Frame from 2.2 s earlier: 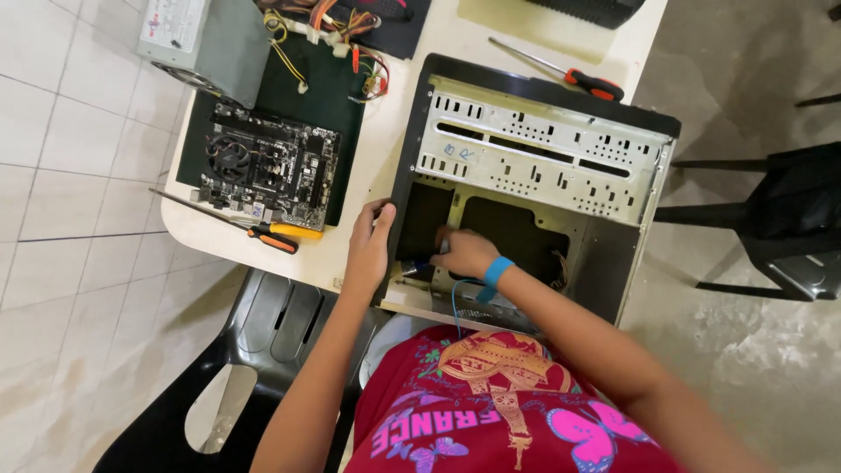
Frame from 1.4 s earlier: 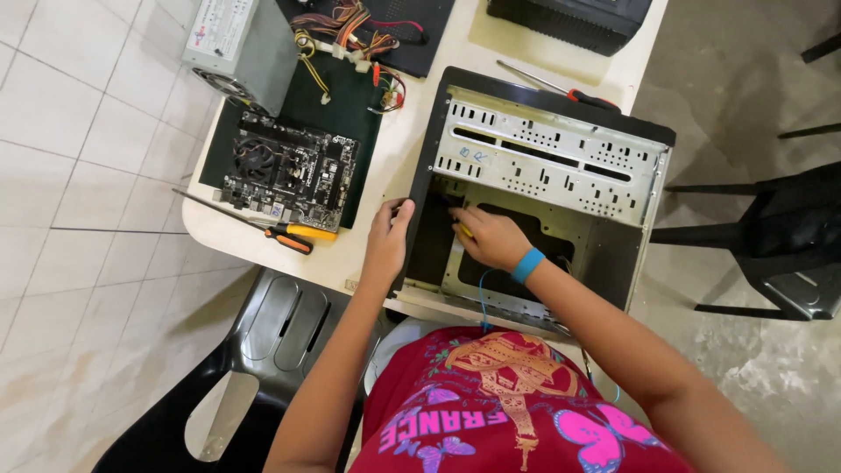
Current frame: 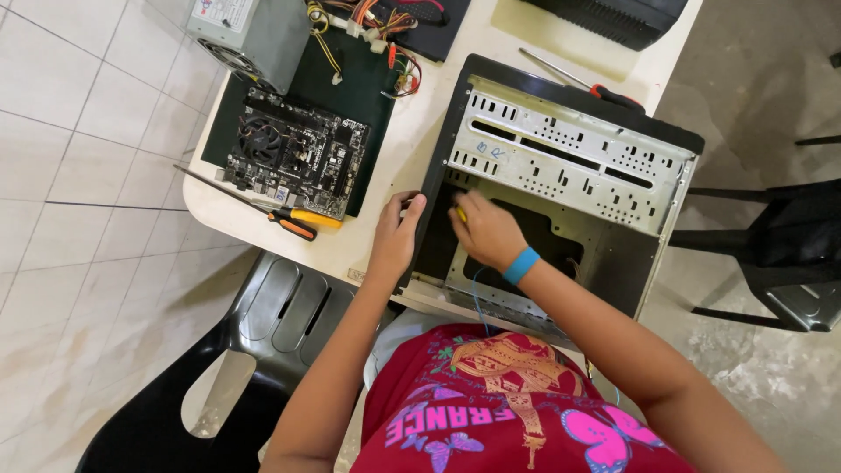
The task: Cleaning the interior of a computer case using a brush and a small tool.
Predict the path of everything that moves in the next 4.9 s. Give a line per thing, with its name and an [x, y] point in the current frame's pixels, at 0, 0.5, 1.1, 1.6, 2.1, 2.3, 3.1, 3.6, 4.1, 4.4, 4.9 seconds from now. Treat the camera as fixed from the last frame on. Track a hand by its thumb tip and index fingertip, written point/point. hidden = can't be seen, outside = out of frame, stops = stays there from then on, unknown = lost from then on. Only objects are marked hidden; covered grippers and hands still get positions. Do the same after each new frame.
small brush with blue and yellow handle: [460, 210] [473, 200] [454, 217] [506, 234] [491, 222] [491, 224] [572, 249] [602, 249] [603, 242] [590, 244] [582, 244]
right hand: [451, 216]/[455, 204] [473, 201]/[475, 179] [450, 219]/[452, 198] [498, 236]/[501, 220] [500, 235]/[500, 224] [485, 237]/[489, 217] [560, 262]/[572, 256] [593, 262]/[607, 239] [597, 246]/[608, 230] [584, 250]/[600, 232] [578, 249]/[587, 231]

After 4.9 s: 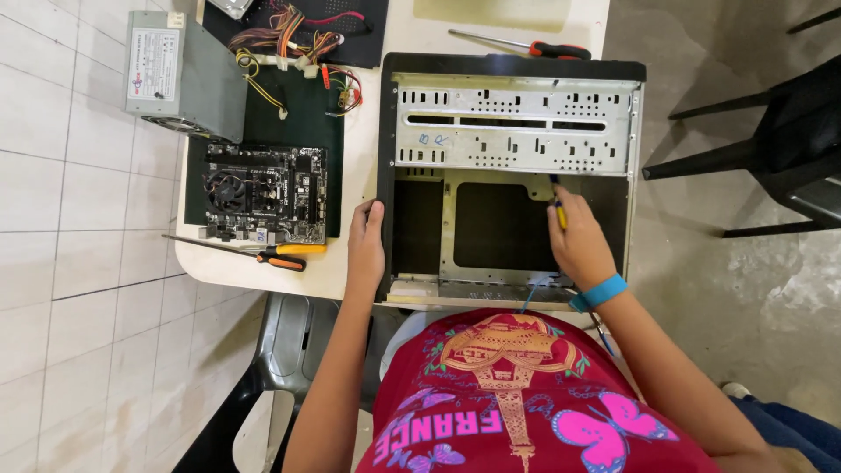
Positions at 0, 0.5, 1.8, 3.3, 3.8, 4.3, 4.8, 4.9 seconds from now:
small brush with blue and yellow handle: [559, 204] [588, 202] [579, 188] hidden hidden hidden hidden hidden
right hand: [556, 210]/[560, 190] [611, 223]/[596, 207] [583, 179]/[575, 180] [554, 186]/[545, 182] [584, 171]/[574, 178] [570, 188]/[568, 182] [590, 186]/[595, 177] [579, 193]/[584, 184]

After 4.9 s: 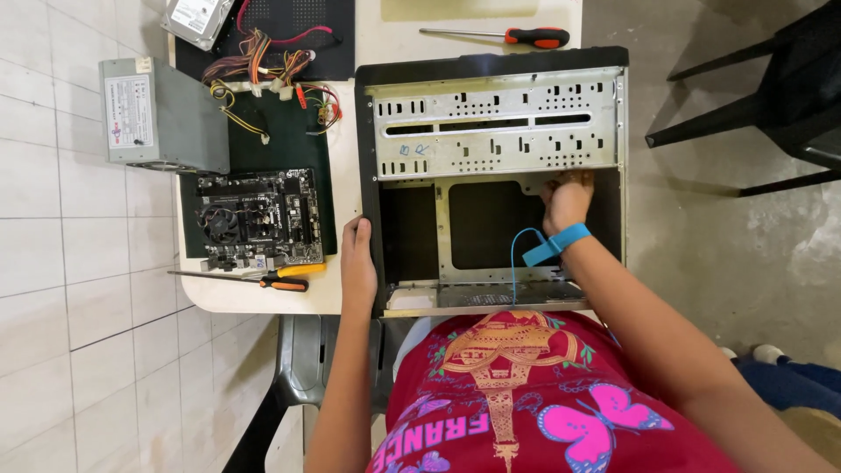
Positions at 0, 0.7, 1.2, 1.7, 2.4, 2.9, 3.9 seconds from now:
right hand: [573, 174]/[578, 164] [567, 165]/[560, 159] [557, 167]/[550, 151] [583, 178]/[573, 179] [573, 194]/[568, 193] [575, 184]/[572, 181] [574, 174]/[571, 169]

